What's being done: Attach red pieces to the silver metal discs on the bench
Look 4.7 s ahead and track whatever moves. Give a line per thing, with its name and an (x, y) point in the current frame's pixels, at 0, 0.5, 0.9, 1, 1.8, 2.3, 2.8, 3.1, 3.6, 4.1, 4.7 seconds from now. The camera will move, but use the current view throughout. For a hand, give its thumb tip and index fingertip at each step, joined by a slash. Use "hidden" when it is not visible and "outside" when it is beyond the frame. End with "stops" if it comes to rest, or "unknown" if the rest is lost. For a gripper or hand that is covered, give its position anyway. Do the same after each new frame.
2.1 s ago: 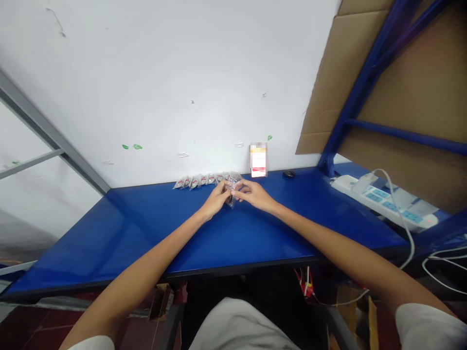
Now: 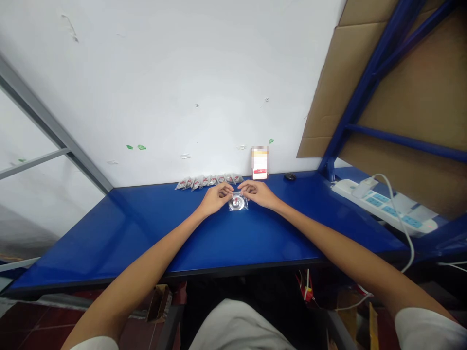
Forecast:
clear zip bag: (238, 201) (237, 202) (235, 202) (235, 202) (237, 199) (176, 181) (175, 183) stops
clear zip bag: (236, 179) (236, 179) (236, 179) (236, 179) (236, 179) (236, 179) (236, 179) (236, 179) (235, 180) (241, 190) (236, 189)
left hand: (234, 196)/(233, 192) (231, 197)/(235, 197) (236, 198)/(235, 197) (236, 198)/(236, 196) (235, 196)/(235, 196) (175, 179)/(176, 180) (179, 178)/(179, 181) (200, 181)/(201, 185) (216, 188)/(217, 193) (239, 193)/(237, 186) (232, 194)/(236, 190)
right hand: (241, 194)/(238, 190) (243, 197)/(241, 197) (242, 198)/(238, 198) (240, 199)/(236, 193) (238, 194)/(238, 196) (251, 185)/(248, 187) (249, 189)/(246, 191) (248, 188)/(242, 186) (240, 187)/(240, 184) (240, 186)/(239, 185) (239, 184)/(237, 180)

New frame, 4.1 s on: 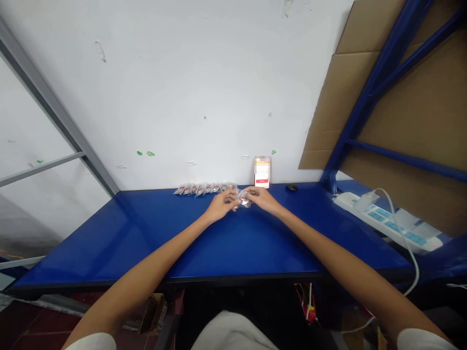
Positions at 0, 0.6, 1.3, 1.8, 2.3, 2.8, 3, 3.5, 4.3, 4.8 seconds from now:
clear zip bag: (180, 192) (180, 192) (180, 192) (180, 192) hidden hidden hidden (181, 190) (182, 190) (183, 180)
clear zip bag: (243, 198) (239, 198) (228, 188) (232, 194) (207, 197) (190, 212) stops
silver metal disc: (244, 201) (238, 203) (228, 194) (233, 202) (250, 202) (258, 203) (258, 202) (263, 202) (265, 199) hidden
left hand: (241, 202)/(239, 194) (235, 203)/(238, 198) (232, 193)/(231, 190) (236, 196)/(236, 196) (211, 198)/(209, 196) (193, 199)/(195, 193) (199, 204)/(200, 204) (177, 197)/(181, 187) (180, 194)/(179, 190) (186, 177)/(186, 180)
right hand: (243, 194)/(241, 194) (242, 192)/(240, 189) (237, 198)/(238, 191) (233, 201)/(231, 203) (247, 204)/(249, 202) (255, 204)/(255, 202) (257, 203)/(254, 202) (262, 198)/(262, 195) (268, 203)/(261, 197) (252, 196)/(247, 195)

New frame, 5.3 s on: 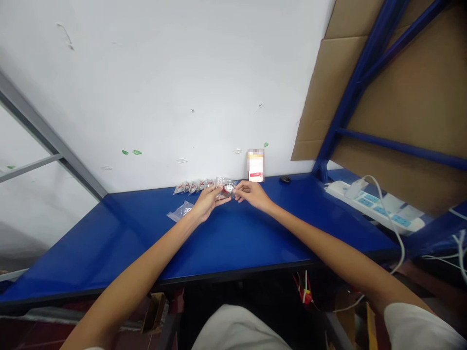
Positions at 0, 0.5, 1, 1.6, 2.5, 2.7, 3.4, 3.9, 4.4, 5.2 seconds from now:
clear zip bag: (228, 190) (235, 193) (237, 189) (224, 208) (187, 203) (183, 203) (181, 206) hidden hidden hidden
clear zip bag: hidden (181, 189) (181, 189) (181, 189) hidden hidden (175, 188) (220, 194) (185, 195) (188, 204)
silver metal disc: (228, 190) (236, 195) (230, 197) (227, 193) (254, 189) (257, 192) (258, 197) (258, 197) hidden hidden
silver metal disc: hidden hidden hidden hidden hidden hidden hidden (222, 198) (240, 195) (254, 205)
left hand: (224, 187)/(226, 187) (235, 204)/(234, 200) (234, 203)/(233, 199) (228, 193)/(230, 190) (187, 204)/(193, 199) (178, 204)/(185, 196) (175, 188)/(174, 190) (222, 185)/(220, 188) (188, 185)/(183, 190) (186, 186)/(184, 189)
right hand: (231, 193)/(234, 194) (240, 188)/(240, 191) (242, 178)/(244, 182) (233, 195)/(234, 196) (252, 193)/(246, 184) (256, 197)/(251, 195) (251, 187)/(249, 188) (224, 199)/(222, 197) (235, 200)/(237, 200) (248, 192)/(242, 189)

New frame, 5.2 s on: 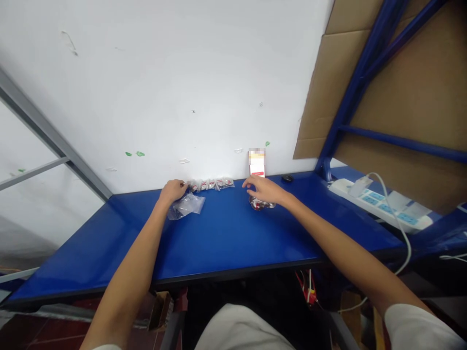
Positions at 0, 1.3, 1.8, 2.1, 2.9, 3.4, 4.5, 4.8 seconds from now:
clear zip bag: (188, 186) (228, 188) (218, 182) (184, 198) (188, 204) hidden hidden hidden
clear zip bag: hidden hidden hidden (195, 186) (189, 178) (227, 189) (214, 187) (217, 186)
silver metal disc: hidden hidden (231, 192) (254, 189) (254, 214) stops
silver metal disc: hidden hidden hidden hidden hidden (226, 188) (219, 194) (231, 199)
left hand: (188, 186)/(186, 189) (225, 187)/(223, 198) (203, 171)/(209, 176) (179, 186)/(176, 189) (189, 174)/(190, 179) (227, 196)/(226, 193) (211, 175)/(210, 185) (209, 170)/(207, 181)
right hand: (250, 191)/(244, 188) (228, 193)/(222, 197) (228, 194)/(227, 195) (249, 192)/(248, 190) (246, 187)/(243, 185) (231, 191)/(231, 190) (231, 187)/(225, 191) (227, 198)/(225, 195)

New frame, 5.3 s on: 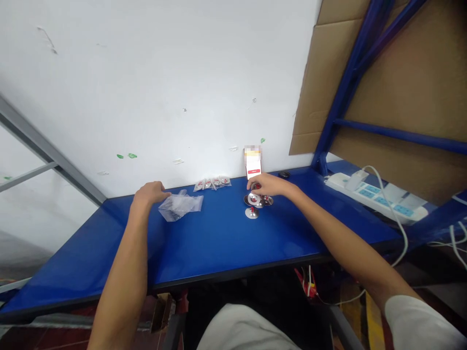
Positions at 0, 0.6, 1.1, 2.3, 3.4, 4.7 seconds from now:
clear zip bag: (200, 185) (200, 185) (200, 184) (221, 184) (165, 198) hidden
clear zip bag: (209, 184) (209, 184) (209, 184) hidden (199, 180) (221, 189)
silver metal disc: (255, 187) (246, 192) (246, 192) (246, 192) (246, 192) hidden
silver metal disc: hidden hidden hidden (227, 197) (252, 199) hidden
left hand: (171, 192)/(165, 192) (198, 189)/(196, 189) (198, 187)/(195, 189) (209, 168)/(214, 172) (196, 179)/(196, 182) (222, 176)/(226, 181)
right hand: (253, 192)/(249, 190) (247, 189)/(243, 188) (245, 183)/(240, 182) (227, 193)/(225, 191) (246, 183)/(246, 184) (222, 195)/(220, 194)

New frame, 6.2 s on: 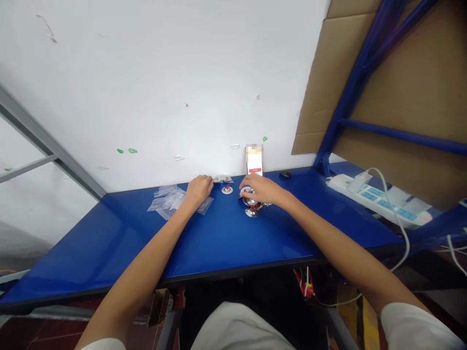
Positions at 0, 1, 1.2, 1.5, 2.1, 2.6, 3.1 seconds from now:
clear zip bag: (217, 180) (234, 184) (231, 182) (229, 181) (194, 173) (178, 196) hidden
clear zip bag with silver disc: (227, 180) (227, 180) (227, 180) (227, 180) (227, 180) (225, 181) (211, 177)
silver metal disc: hidden (230, 186) (226, 180) (226, 178) (238, 190) (241, 195) (240, 195)
left hand: (212, 181)/(212, 183) (233, 182)/(238, 176) (230, 181)/(229, 171) (221, 174)/(225, 171) (180, 169)/(186, 167) (222, 189)/(228, 181) (209, 169)/(211, 172)
right hand: (242, 193)/(241, 191) (230, 181)/(223, 185) (237, 173)/(224, 182) (233, 178)/(222, 185) (229, 189)/(228, 191) (238, 203)/(237, 199) (235, 210)/(233, 193)

